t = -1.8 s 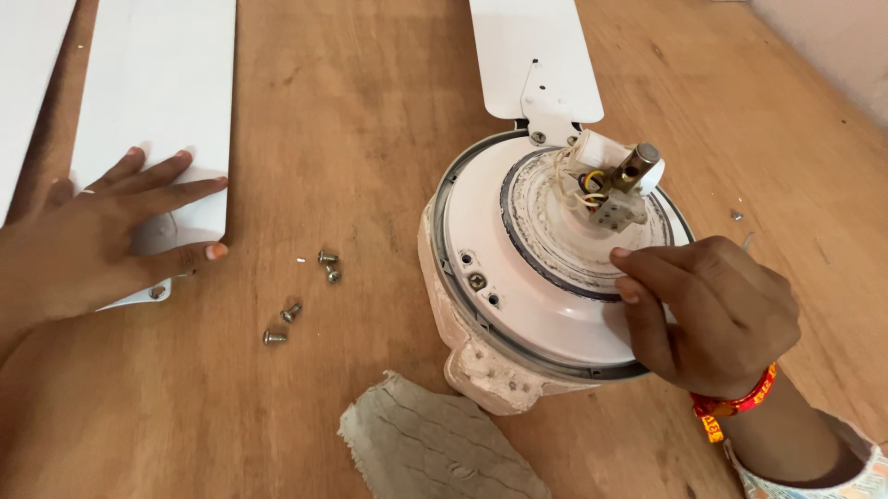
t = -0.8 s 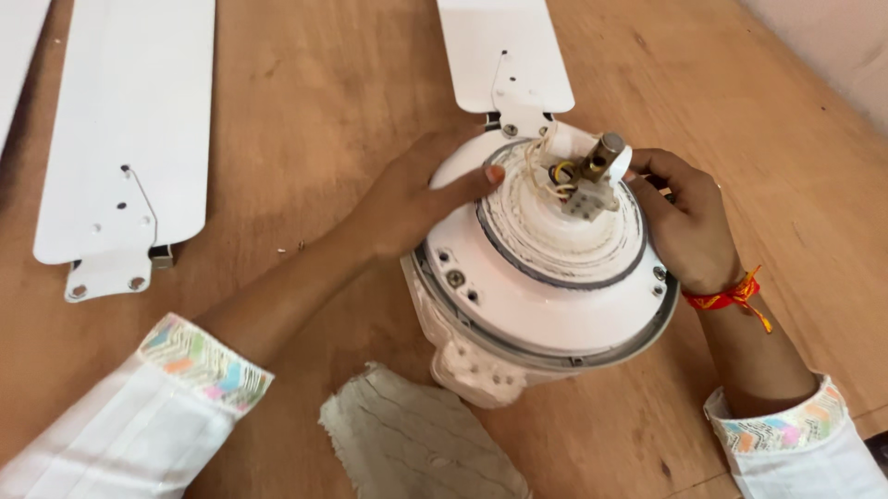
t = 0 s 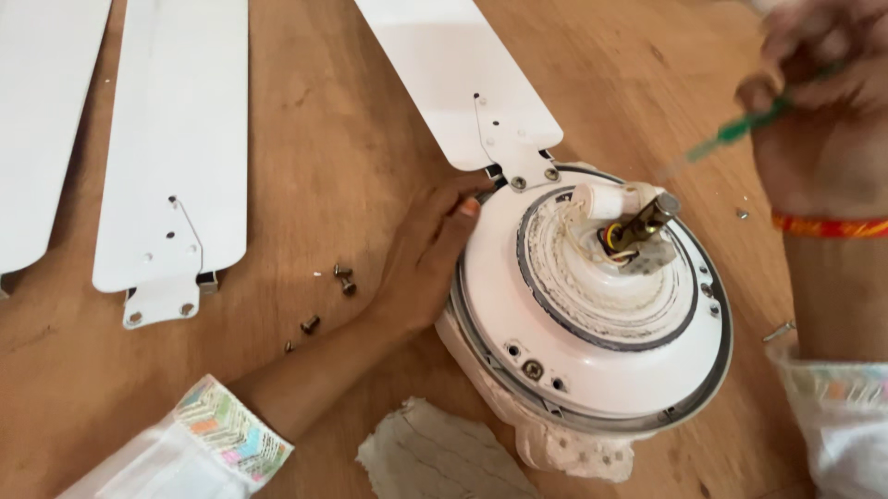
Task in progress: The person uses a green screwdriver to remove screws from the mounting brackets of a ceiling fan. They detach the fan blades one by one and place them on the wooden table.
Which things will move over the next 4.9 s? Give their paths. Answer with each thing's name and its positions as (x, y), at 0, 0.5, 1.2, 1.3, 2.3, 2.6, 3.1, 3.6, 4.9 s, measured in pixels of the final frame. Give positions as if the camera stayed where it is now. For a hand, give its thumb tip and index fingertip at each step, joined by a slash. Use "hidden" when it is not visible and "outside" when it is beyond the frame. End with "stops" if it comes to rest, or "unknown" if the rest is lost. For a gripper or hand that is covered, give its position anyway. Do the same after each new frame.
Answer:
green screwdriver: (738, 128) (586, 96) (568, 112) (566, 113) (568, 110) (562, 110) (571, 112) (568, 114) (556, 112)
left hand: (473, 199)/(487, 178) (482, 218)/(496, 180) (488, 217)/(500, 180) (486, 218)/(498, 179) (487, 219)/(501, 177) (487, 217)/(499, 176) (486, 222)/(497, 178) (492, 225)/(512, 166) (489, 226)/(512, 179)
right hand: (795, 79)/(814, 47) (603, 54)/(617, 16) (587, 74)/(587, 57) (586, 72)/(586, 41) (557, 85)/(586, 31) (557, 101)/(560, 57) (600, 91)/(577, 53) (596, 96)/(582, 81) (569, 100)/(553, 52)

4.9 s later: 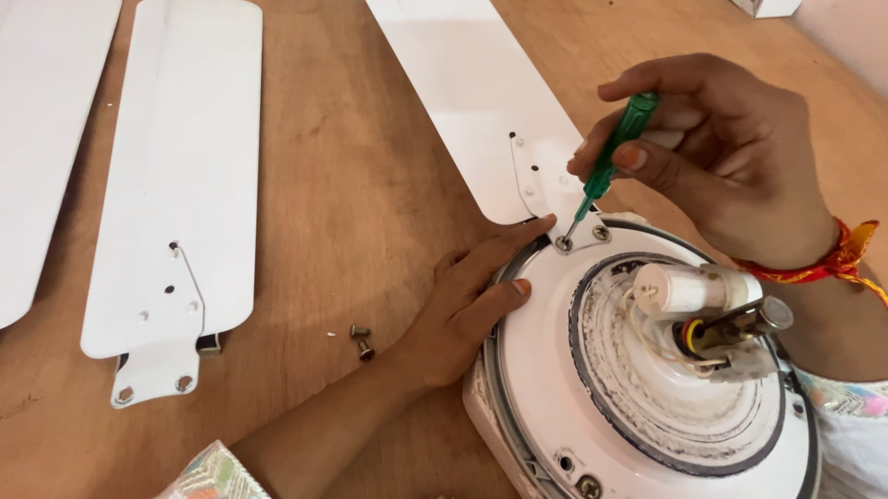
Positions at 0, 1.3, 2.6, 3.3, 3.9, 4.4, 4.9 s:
green screwdriver: (608, 166) (649, 165) (616, 171) (606, 166) stops
right hand: (624, 153)/(607, 97) (599, 176)/(581, 164) (621, 148)/(663, 102) (623, 135)/(648, 82) (615, 144)/(651, 79) (614, 155)/(655, 88) (606, 158)/(652, 89)

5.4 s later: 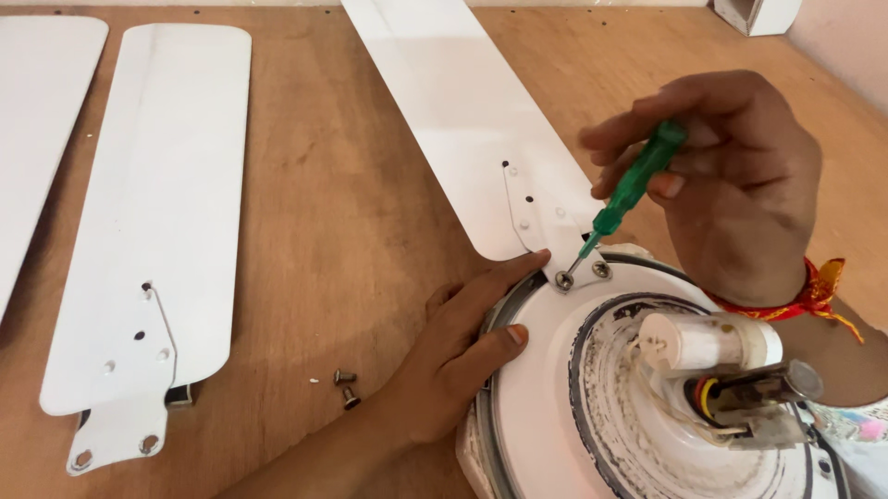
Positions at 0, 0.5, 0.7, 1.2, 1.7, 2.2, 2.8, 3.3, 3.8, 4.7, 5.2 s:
green screwdriver: (623, 198) (617, 190) (608, 198) (609, 210) (597, 196) (596, 198) (606, 202) (607, 200) (632, 196) (609, 194) (613, 197)
left hand: (516, 333)/(542, 263) (517, 332)/(540, 261) (514, 333)/(540, 260) (515, 335)/(539, 258) (514, 331)/(536, 257) (512, 330)/(537, 260) (513, 331)/(540, 263) (514, 332)/(534, 262) (496, 298)/(506, 254) (519, 309)/(550, 263) (520, 307)/(553, 263)
right hand: (654, 173)/(642, 113) (642, 161)/(643, 72) (622, 173)/(643, 100) (645, 189)/(626, 144) (620, 177)/(618, 117) (626, 172)/(625, 116) (637, 168)/(647, 129) (667, 162)/(674, 111) (679, 142)/(667, 106) (655, 151)/(635, 98) (661, 146)/(633, 111)

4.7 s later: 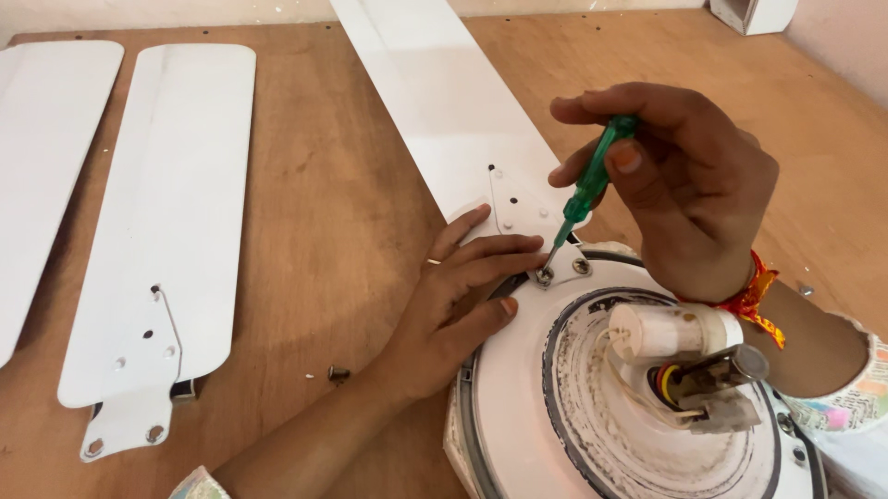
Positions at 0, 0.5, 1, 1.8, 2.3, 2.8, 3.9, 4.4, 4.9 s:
right hand: (626, 149)/(606, 100) (632, 144)/(606, 112) (617, 150)/(620, 84) (593, 155)/(624, 111) (589, 175)/(627, 108) (596, 159)/(614, 115) (630, 144)/(621, 96) (588, 159)/(603, 96) (622, 168)/(607, 123)

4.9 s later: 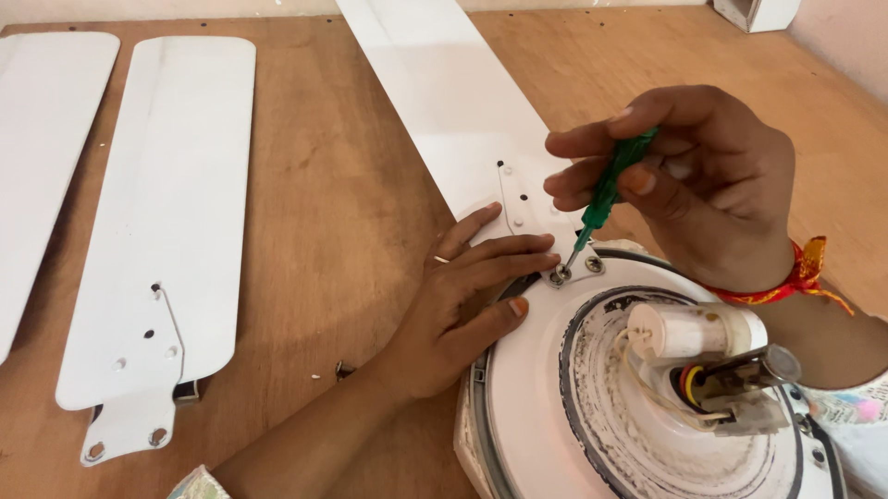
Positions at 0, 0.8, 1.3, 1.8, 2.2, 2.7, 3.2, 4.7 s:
green screwdriver: (606, 195) (597, 185) (608, 183) (588, 187) (582, 190) (590, 191) (602, 192) (641, 159)
left hand: (525, 305)/(553, 262) (526, 307)/(553, 260) (526, 307)/(552, 262) (526, 305)/(553, 263) (528, 306)/(554, 261) (528, 307)/(553, 263) (530, 310)/(553, 268) (373, 333)/(369, 357)
right hand: (639, 166)/(625, 120) (632, 150)/(632, 94) (643, 139)/(622, 75) (614, 166)/(610, 96) (607, 173)/(607, 111) (610, 172)/(624, 110) (642, 173)/(647, 118) (693, 122)/(702, 105)

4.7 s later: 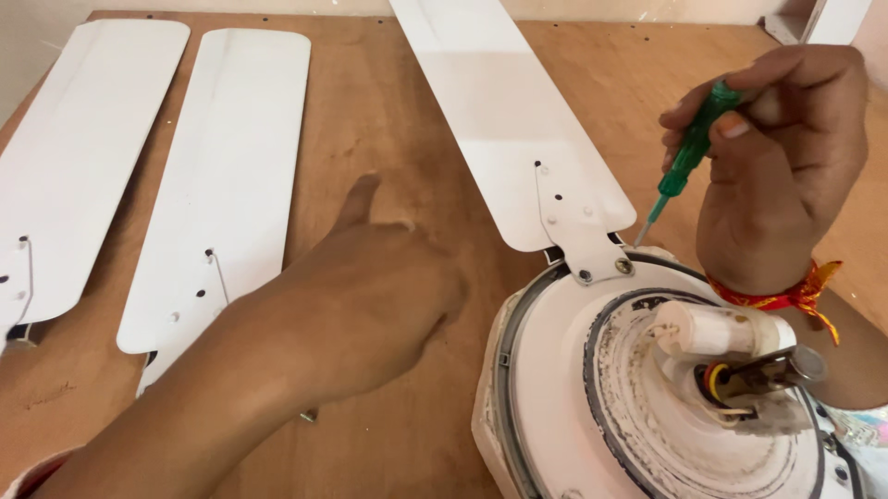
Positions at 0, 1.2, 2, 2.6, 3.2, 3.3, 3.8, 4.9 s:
green screwdriver: (683, 164) (672, 170) (699, 193) (680, 193) (687, 201) (677, 193) (694, 208) (678, 211)
left hand: (404, 312)/(398, 335) (610, 327)/(591, 258) stops
right hand: (740, 129)/(752, 111) (715, 132)/(723, 92) (747, 157)/(748, 120) (714, 160)/(710, 122) (694, 187)/(741, 137) (689, 180)/(727, 129) (724, 194)/(710, 171) (768, 226)/(781, 199)

